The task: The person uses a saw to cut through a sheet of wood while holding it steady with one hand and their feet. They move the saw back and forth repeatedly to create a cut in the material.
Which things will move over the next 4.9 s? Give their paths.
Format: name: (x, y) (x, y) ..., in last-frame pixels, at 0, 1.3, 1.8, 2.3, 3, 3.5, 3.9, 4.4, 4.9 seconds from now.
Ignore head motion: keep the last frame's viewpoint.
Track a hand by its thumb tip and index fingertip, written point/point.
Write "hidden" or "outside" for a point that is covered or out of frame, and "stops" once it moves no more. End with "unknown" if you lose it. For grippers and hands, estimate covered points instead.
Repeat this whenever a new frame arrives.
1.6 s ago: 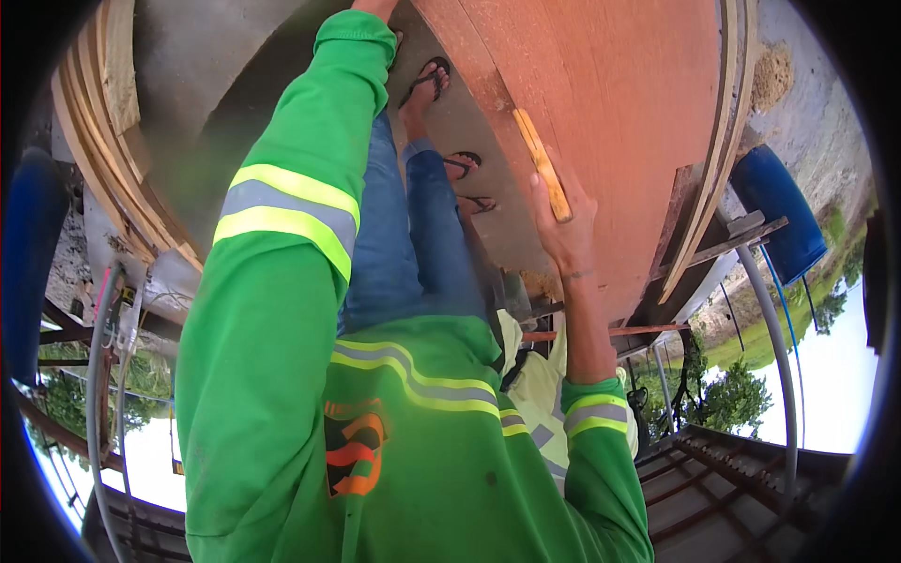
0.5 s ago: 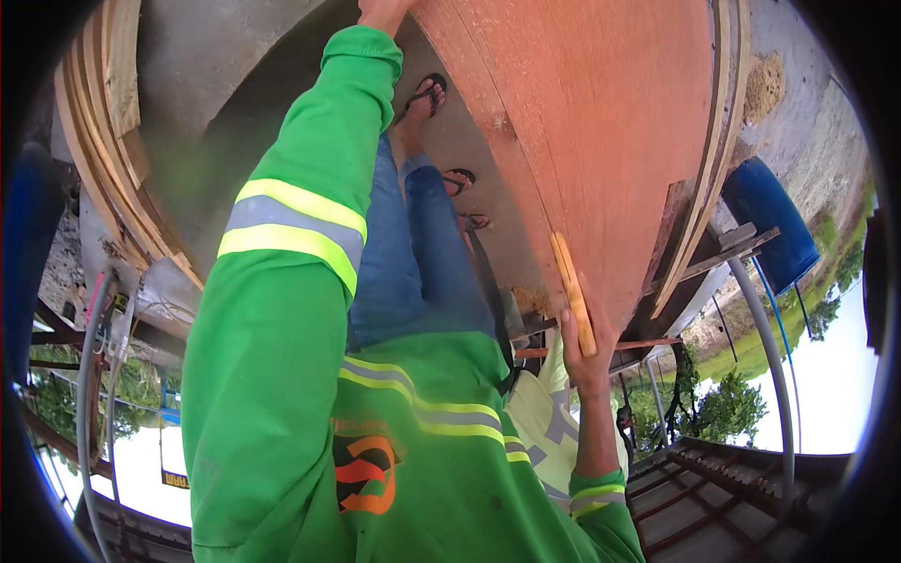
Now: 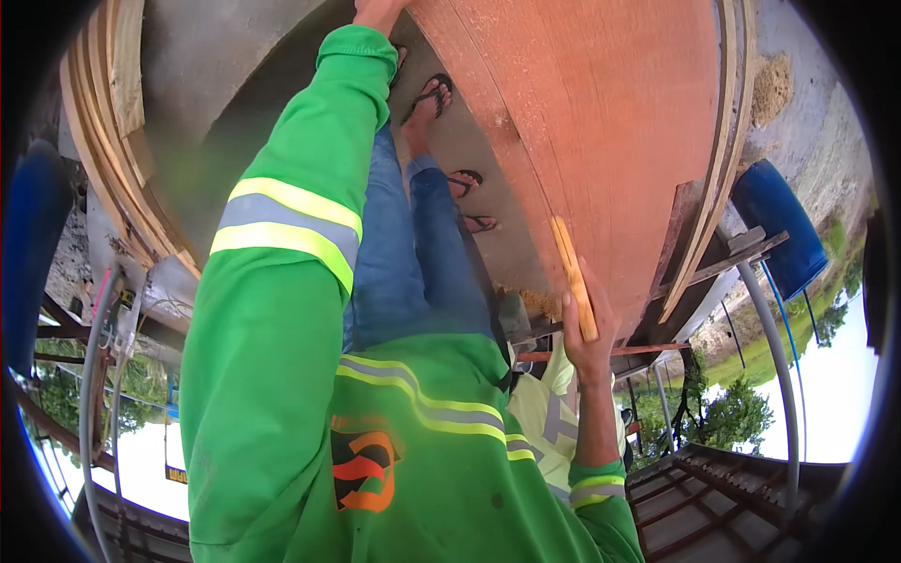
hand saw with yellow wooden handle: (558, 228) (556, 218) (567, 252) (581, 297) (506, 108) (519, 114) (506, 128) (519, 141) (513, 108)
left hand: outside outside outside outside (394, 4)/(377, 2) (475, 85)/(496, 67) (473, 95)/(512, 96) (470, 17)/(533, 6) outside
right hand: (567, 290)/(582, 257) (578, 290)/(590, 259) (576, 314)/(591, 283) (581, 347)/(595, 315) (495, 126)/(514, 119) (488, 154)/(532, 143) (500, 180)/(497, 166) (547, 143)/(538, 127) (537, 116)/(530, 107)

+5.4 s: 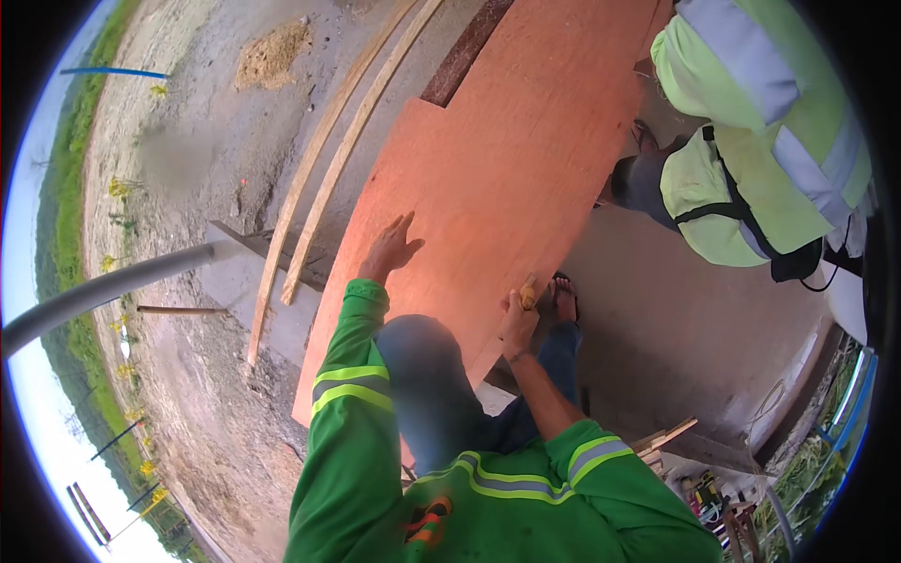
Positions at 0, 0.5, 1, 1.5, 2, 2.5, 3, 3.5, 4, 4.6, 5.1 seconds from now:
hand saw with yellow wooden handle: (529, 291) (529, 304) (495, 377) (504, 382) (500, 392) (526, 372) (555, 311) (553, 314) (544, 293) (540, 273) (557, 279)
left hand: (421, 242)/(411, 210) (483, 223)/(466, 162) unknown
right hand: (516, 289)/(508, 301) (520, 297)/(513, 313) (470, 408)/(470, 410) (478, 414)/(477, 421) (477, 414)/(471, 420) (499, 391)/(499, 383) (512, 370)/(519, 358) (541, 375)/(551, 359) (544, 353)/(555, 339) (549, 330)/(554, 318) (581, 331)/(585, 317)

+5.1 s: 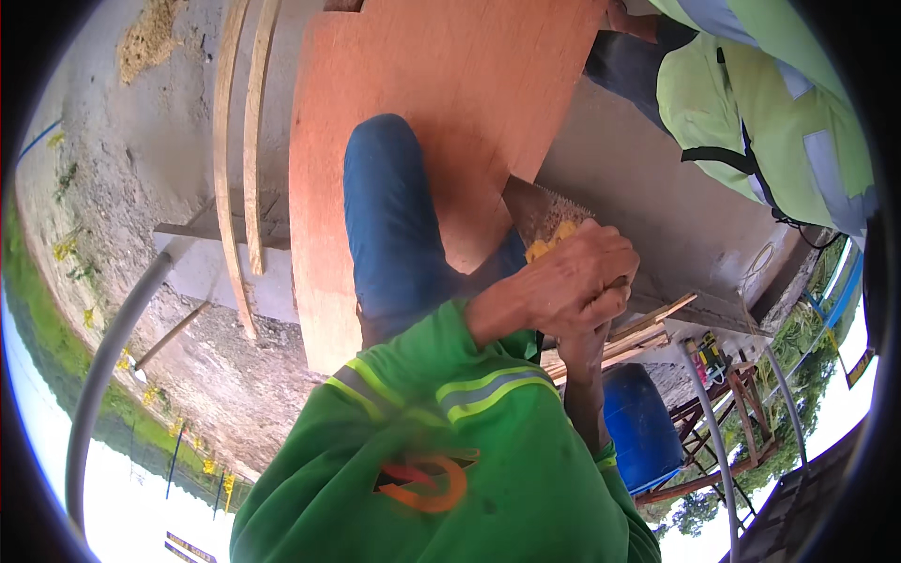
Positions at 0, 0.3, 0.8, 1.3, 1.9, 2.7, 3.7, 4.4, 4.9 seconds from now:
hand saw with yellow wooden handle: (546, 222) (557, 234) (521, 192) (545, 209) (526, 194) (524, 190) (512, 182) (518, 179) (534, 184)
left hand: (620, 305)/(612, 288) (619, 309)/(614, 290) (581, 235)/(572, 229) (629, 249)/(622, 239) (603, 233)/(595, 231) (595, 197)/(585, 199) (572, 210)/(564, 214) (589, 194)/(581, 199) (611, 202)/(596, 202)
right hand: (582, 281)/(583, 258) (574, 291)/(581, 265) (539, 238)/(545, 222) (576, 253)/(592, 224) (558, 246)/(565, 224) (558, 218)/(567, 197) (538, 220)/(537, 215) (553, 208)/(550, 203) (568, 220)/(575, 198)

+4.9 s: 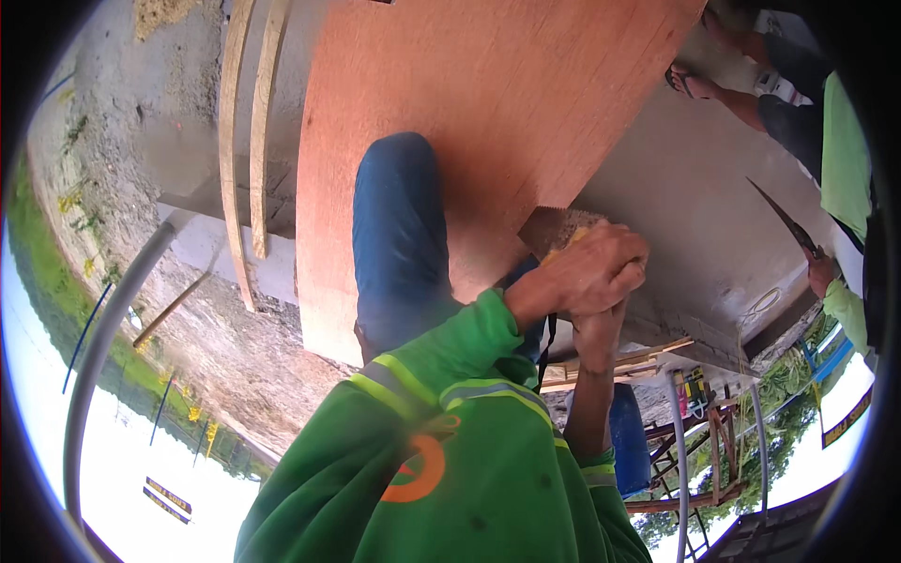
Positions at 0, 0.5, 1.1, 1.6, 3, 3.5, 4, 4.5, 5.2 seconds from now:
hand saw with yellow wooden handle: (560, 231) (571, 241) (556, 226) (583, 250) (527, 330) (537, 295) (541, 318) (549, 322) (563, 312)
left hand: (636, 278)/(621, 269) (647, 302)/(636, 295) (620, 247)/(609, 247) (593, 218)/(588, 236) (367, 268)/(377, 250) (342, 307)/(331, 267) (423, 316)/(393, 279) (371, 335)/(353, 305) (428, 357)/(422, 340)
right hand: (587, 276)/(600, 249) (589, 289)/(600, 275) (570, 254)/(577, 233) (567, 249)/(557, 265) (506, 338)/(500, 330) (515, 312)/(513, 312) (525, 332)/(521, 328) (532, 344)/(521, 319) (591, 302)/(575, 283)

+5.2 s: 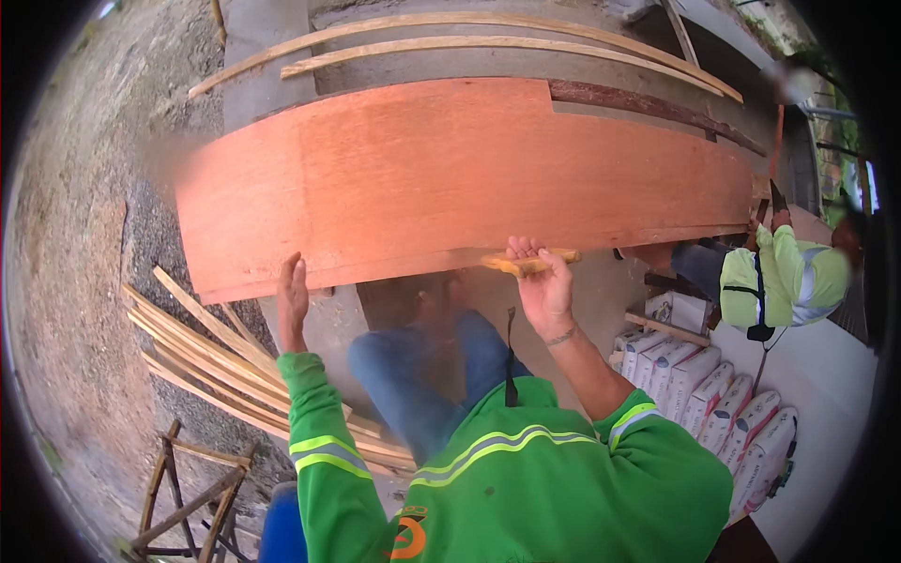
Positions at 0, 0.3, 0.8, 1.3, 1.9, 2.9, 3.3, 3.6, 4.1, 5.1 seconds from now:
hand saw with yellow wooden handle: (510, 260) (506, 278) (501, 281) (498, 274) (534, 257) (527, 253) (526, 253) (557, 253) (590, 253) (567, 254)
left hand: (300, 263)/(298, 254) (504, 295)/(478, 259) (497, 283)/(498, 265) (431, 279)/(400, 290) (436, 258)/(444, 265) (461, 256)/(471, 250) (460, 258)/(470, 252) (459, 261)/(467, 254) stops
right hand: (545, 250)/(534, 243) (553, 280)/(537, 280) (524, 299)/(515, 261) (530, 293)/(520, 265) (577, 273)/(560, 248) (570, 258)/(552, 244) (566, 256)/(548, 242) (602, 261)/(584, 246) (634, 267)/(614, 248) (611, 262)/(592, 245)

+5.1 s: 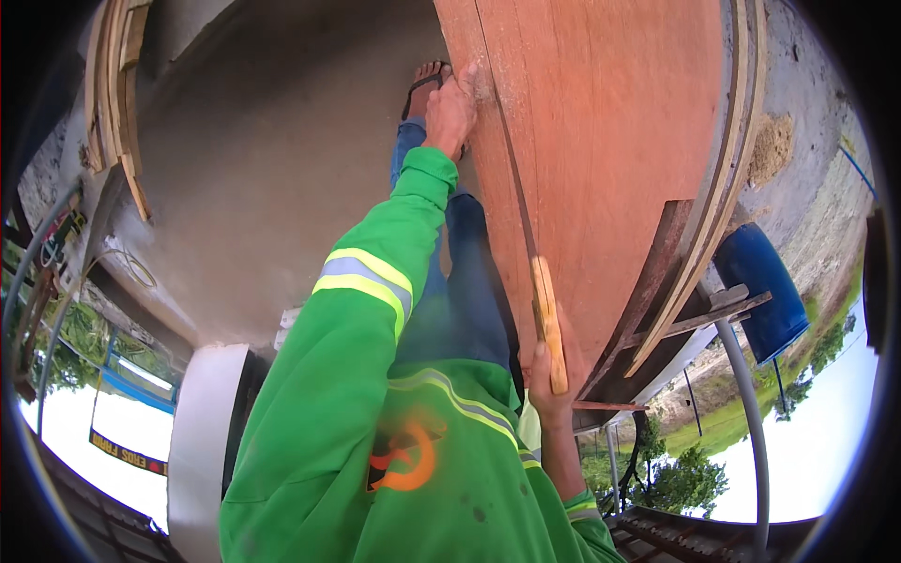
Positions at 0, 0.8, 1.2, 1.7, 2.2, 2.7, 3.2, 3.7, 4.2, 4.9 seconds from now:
hand saw with yellow wooden handle: (538, 260) (541, 290) (529, 209) (541, 284) (556, 279) (547, 291) (545, 295) (539, 252) (528, 169) (533, 217)
left hand: (471, 61)/(465, 71) (474, 60)/(465, 75) (465, 55)/(461, 75) (469, 59)/(462, 74) (478, 60)/(467, 73) (484, 78)/(467, 84) (487, 82)/(465, 88) (480, 72)/(464, 79) (489, 76)/(473, 87) (482, 73)/(468, 94)
right hand: (542, 340)/(560, 303) (541, 363)/(561, 327) (535, 287)/(553, 253) (542, 359)/(561, 327) (546, 364)/(574, 327) (547, 356)/(564, 319) (547, 357)/(566, 317) (547, 331)/(562, 291) (536, 246)/(550, 212) (540, 293)/(554, 257)

